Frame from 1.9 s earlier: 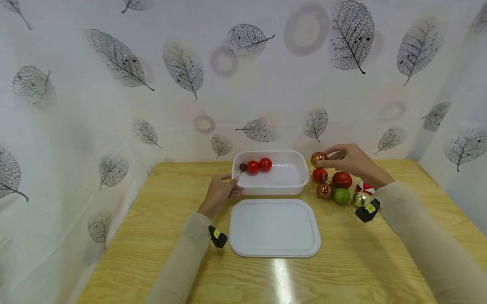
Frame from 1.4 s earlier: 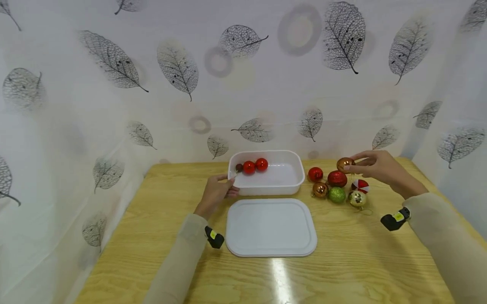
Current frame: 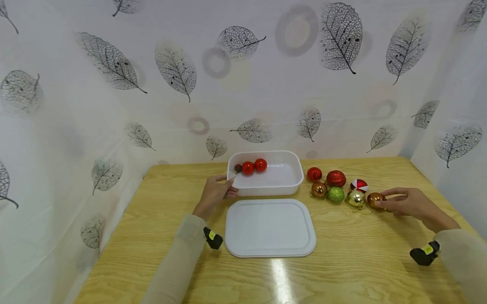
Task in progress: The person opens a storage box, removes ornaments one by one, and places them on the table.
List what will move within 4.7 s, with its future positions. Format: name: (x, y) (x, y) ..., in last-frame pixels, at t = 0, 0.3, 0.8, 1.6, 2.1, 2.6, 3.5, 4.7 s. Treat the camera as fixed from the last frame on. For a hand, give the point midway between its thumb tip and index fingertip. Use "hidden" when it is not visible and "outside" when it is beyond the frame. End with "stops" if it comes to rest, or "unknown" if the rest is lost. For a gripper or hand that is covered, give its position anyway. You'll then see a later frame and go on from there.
right hand: (380, 198) (381, 198) (380, 184) (308, 161) (275, 164) (265, 164) (260, 165) (266, 160)

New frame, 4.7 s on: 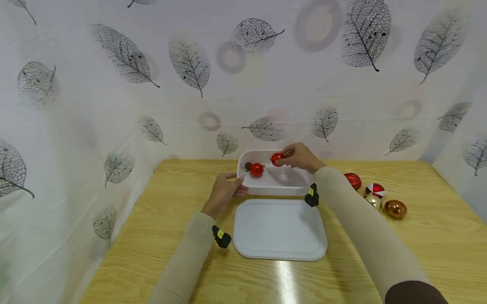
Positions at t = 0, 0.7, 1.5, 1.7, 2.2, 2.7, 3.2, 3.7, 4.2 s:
shiny red ball ornament: (278, 159) (292, 155) (320, 160) (329, 164) (342, 181) (341, 200) (339, 210) stops
right hand: (278, 159) (293, 156) (322, 160) (331, 164) (344, 181) (344, 200) (342, 211) (342, 213) (345, 209)

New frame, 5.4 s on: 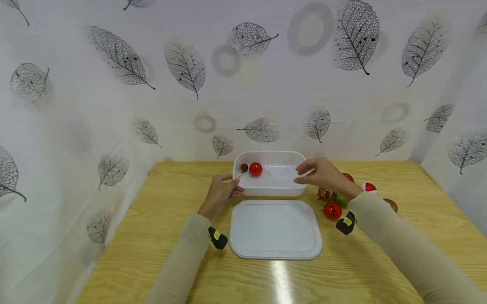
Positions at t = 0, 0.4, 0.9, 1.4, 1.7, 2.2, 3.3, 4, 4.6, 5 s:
shiny red ball ornament: (256, 169) (256, 169) (256, 169) (255, 167) (254, 168) (254, 168) (266, 159) (289, 159) (324, 173) (343, 190)
right hand: (295, 177) (272, 174) (260, 172) (256, 168) (254, 167) (254, 168) (266, 158) (289, 159) (324, 173) (344, 189)

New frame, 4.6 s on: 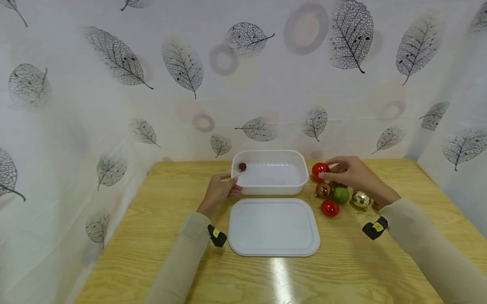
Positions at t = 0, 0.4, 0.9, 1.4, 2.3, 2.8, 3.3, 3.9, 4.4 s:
shiny red ball ornament: (320, 171) (340, 187) (349, 204) (350, 212) (354, 214) stops
right hand: (321, 171) (341, 186) (351, 204) (351, 213) (355, 202) (331, 179) (298, 170) (266, 172) (252, 170)

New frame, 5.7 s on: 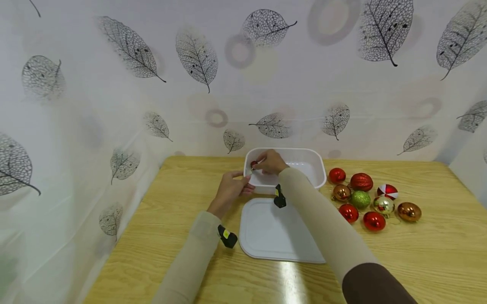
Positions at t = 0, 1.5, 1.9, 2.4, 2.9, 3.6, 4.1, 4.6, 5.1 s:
small dark red ball ornament: (254, 165) (262, 157) (272, 156) (290, 158) (321, 162) (383, 185) (401, 206) (397, 221) (395, 224)
right hand: (255, 166) (262, 157) (271, 157) (290, 160) (321, 162) (381, 185) (399, 206) (398, 221) (396, 225)

